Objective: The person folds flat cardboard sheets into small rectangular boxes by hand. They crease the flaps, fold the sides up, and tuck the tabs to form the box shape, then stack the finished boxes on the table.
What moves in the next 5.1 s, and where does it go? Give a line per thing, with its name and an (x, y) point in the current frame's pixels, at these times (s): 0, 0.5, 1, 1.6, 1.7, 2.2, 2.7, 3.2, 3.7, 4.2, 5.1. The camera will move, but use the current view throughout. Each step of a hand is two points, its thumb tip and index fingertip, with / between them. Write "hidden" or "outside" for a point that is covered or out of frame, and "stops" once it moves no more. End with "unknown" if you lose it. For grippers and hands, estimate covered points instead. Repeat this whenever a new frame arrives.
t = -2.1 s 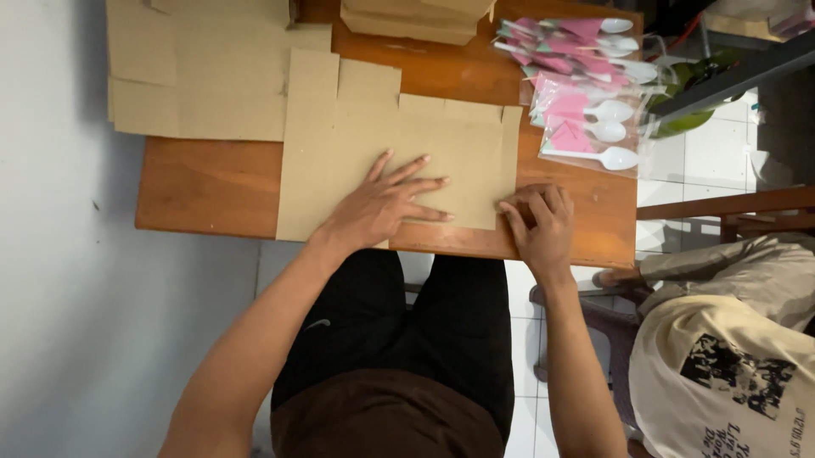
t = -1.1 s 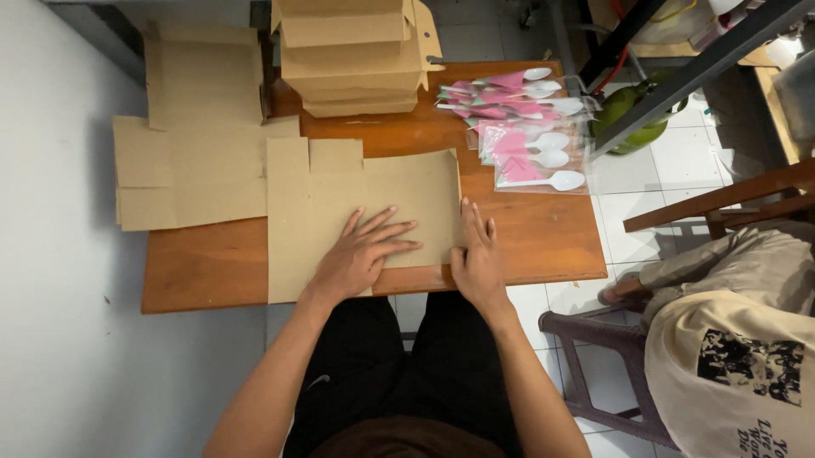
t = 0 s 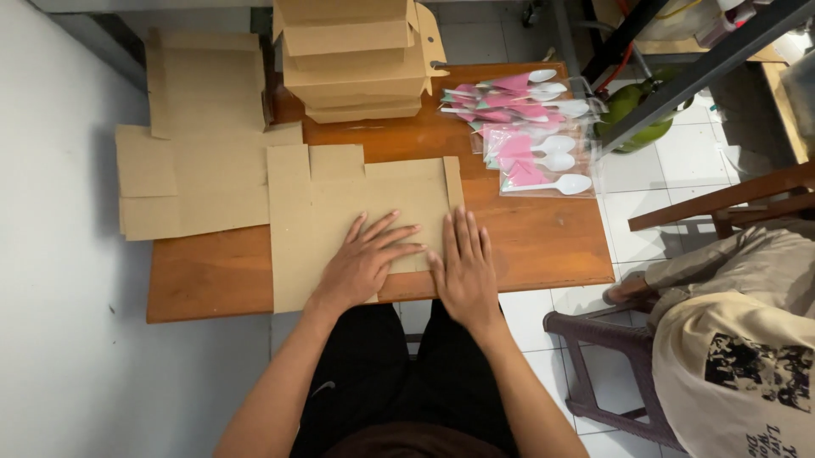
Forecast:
brown cardboard folding box: (365, 219) (363, 228) (401, 254) (416, 254) (414, 255) (398, 262) (405, 252) (401, 230) (400, 212) (397, 211) (406, 228)
left hand: (386, 255)/(424, 251) (405, 246)/(413, 227) (432, 244)/(421, 213) (403, 395)/(407, 417) (398, 386)/(401, 378) (365, 348)/(342, 314) (356, 308)/(353, 341) (370, 273)/(346, 302) (364, 248)/(340, 221) (360, 258)/(354, 220) (372, 238)/(355, 214)
right hand: (429, 254)/(445, 217) (435, 352)/(433, 331) (425, 360)/(425, 336) (471, 319)/(481, 302) (471, 317)/(485, 300) (455, 321)/(466, 303) (470, 311)/(483, 261) (470, 268)/(466, 233) (443, 236)/(460, 198) (452, 240)/(443, 211) (456, 234)/(465, 206)

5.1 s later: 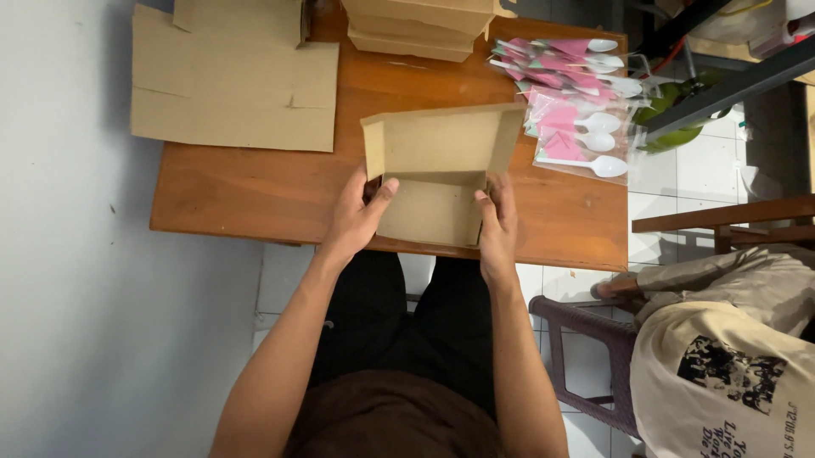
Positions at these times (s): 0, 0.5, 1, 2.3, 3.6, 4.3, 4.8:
brown cardboard folding box: (433, 178) (428, 207) (419, 198) (426, 190) (424, 182) (421, 184) (411, 178)
left hand: (399, 180)/(383, 154) (348, 187)/(385, 168) (377, 202)/(365, 155) (368, 168)/(371, 136) (362, 175)/(384, 164) (356, 184)/(376, 156) (358, 200)/(362, 175)
right hand: (482, 193)/(495, 168) (505, 211)/(486, 187) (472, 214)/(479, 192) (468, 213)/(475, 190) (467, 213)/(474, 190) (447, 275)/(461, 178) (451, 225)/(456, 189)

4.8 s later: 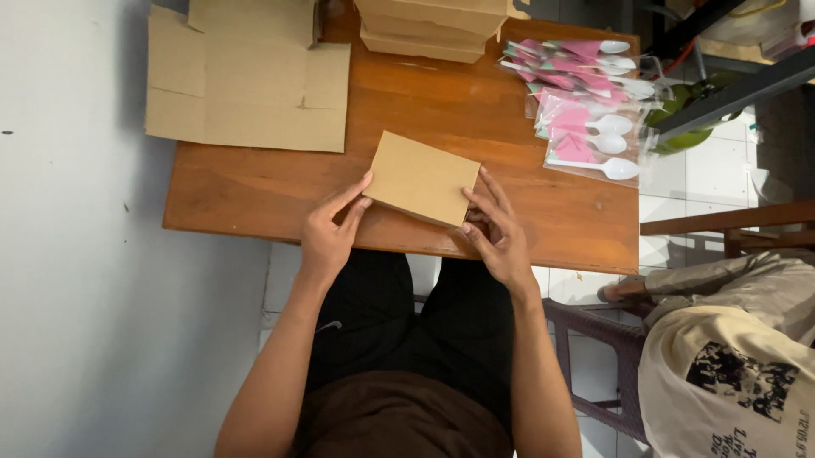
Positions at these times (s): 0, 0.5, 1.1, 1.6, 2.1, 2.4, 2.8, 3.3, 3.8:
brown cardboard folding box: (423, 179) (419, 178) (420, 177) (421, 177) (429, 135) (225, 10) outside outside outside
stack of flat cardboard sheets: (251, 56) (251, 56) (257, 50) (257, 68) (282, 174) (308, 192) (304, 189) stops
left hand: (369, 200)/(374, 176) (370, 214)/(363, 191) (193, 80)/(175, 73) (190, 107)/(183, 84) (207, 216)/(198, 196) (235, 236)/(233, 214) (229, 238)/(233, 217) (216, 222)/(179, 189) (126, 9)/outside
right hand: (462, 227)/(468, 191) (453, 236)/(461, 184) (454, 223)/(461, 185) (454, 224)/(459, 176) (456, 203)/(485, 148) (286, 66)/outside (264, 20)/outside (279, 28)/outside (262, 31)/outside

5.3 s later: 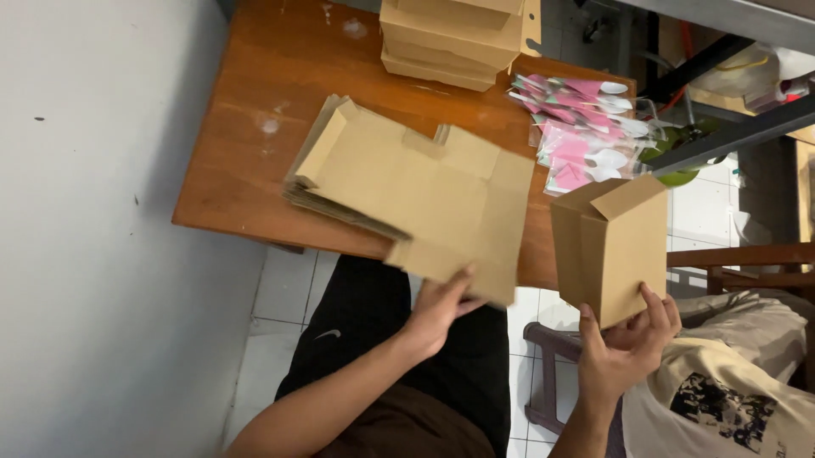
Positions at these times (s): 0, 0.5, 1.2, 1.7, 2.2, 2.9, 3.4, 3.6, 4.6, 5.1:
brown cardboard folding box: (615, 248) (550, 219) (438, 176) (424, 175) (420, 175) (427, 170) stops
left hand: (471, 268)/(466, 250) (410, 215)/(423, 192) (349, 226)/(353, 173) (403, 196)/(401, 115) (404, 211)/(401, 139) (407, 209)/(402, 146) (406, 207)/(403, 147) (402, 207)/(400, 149) (389, 210)/(406, 167) (387, 204)/(402, 182)
right hand: (590, 305)/(647, 289) (536, 278)/(589, 247) (456, 220)/(467, 170) (460, 240)/(462, 168) (453, 216)/(462, 161) (456, 199)/(472, 156) (471, 199)/(467, 157) (471, 200)/(465, 149) (454, 230)/(456, 160) (456, 216)/(468, 153)

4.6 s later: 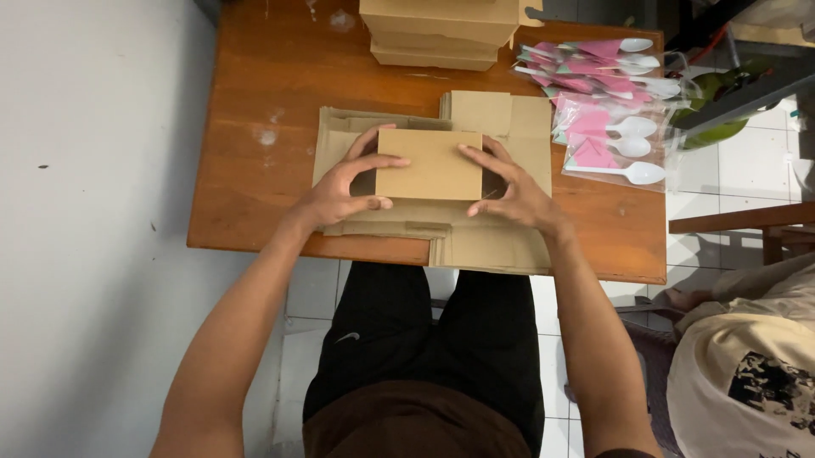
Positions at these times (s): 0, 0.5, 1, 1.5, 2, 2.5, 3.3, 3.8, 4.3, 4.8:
brown cardboard folding box: (429, 165) (428, 164) (429, 163) (431, 164) (432, 163) (427, 163) (426, 164) (425, 166) (363, 164) (239, 33)
left hand: (394, 211)/(407, 164) (391, 205)/(404, 181) (393, 205)/(402, 183) (392, 203)/(402, 182) (392, 203)/(401, 182) (390, 202)/(404, 179) (397, 198)/(408, 168) (394, 204)/(404, 161) (317, 182)/(302, 134) (190, 54)/(165, 7)
right hand: (465, 225)/(461, 149) (466, 209)/(473, 141) (467, 200)/(489, 187) (501, 186)/(497, 168) (487, 200)/(493, 169) (490, 202)/(481, 176) (454, 211)/(447, 172) (453, 211)/(449, 173) (392, 213)/(389, 168) (432, 200)/(438, 158)

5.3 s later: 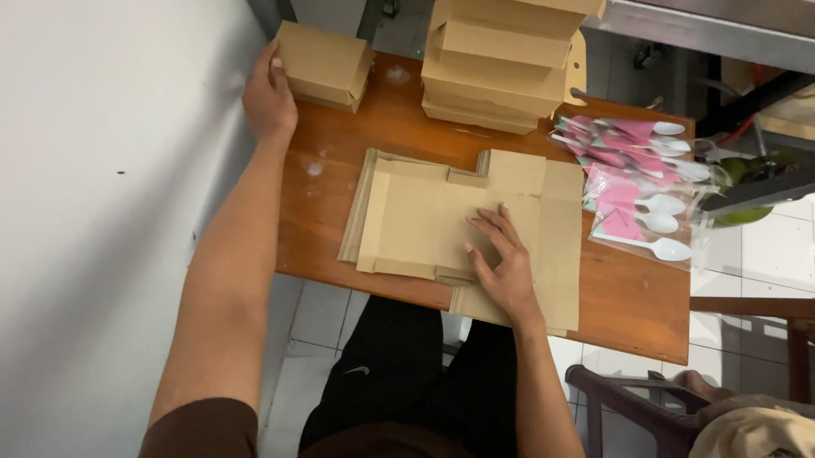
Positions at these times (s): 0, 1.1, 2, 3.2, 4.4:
brown cardboard folding box: (323, 66) (320, 55) (326, 60) (496, 245) (492, 225)
left hand: (270, 63)/(273, 43) (357, 87)/(332, 53) (366, 75)/(312, 6) (458, 247)/(490, 218) (453, 244)/(457, 201)
right hand: (470, 245)/(469, 221) (468, 248)/(464, 229) (475, 248)/(469, 234) (451, 281)/(505, 233) (509, 254)/(529, 232)

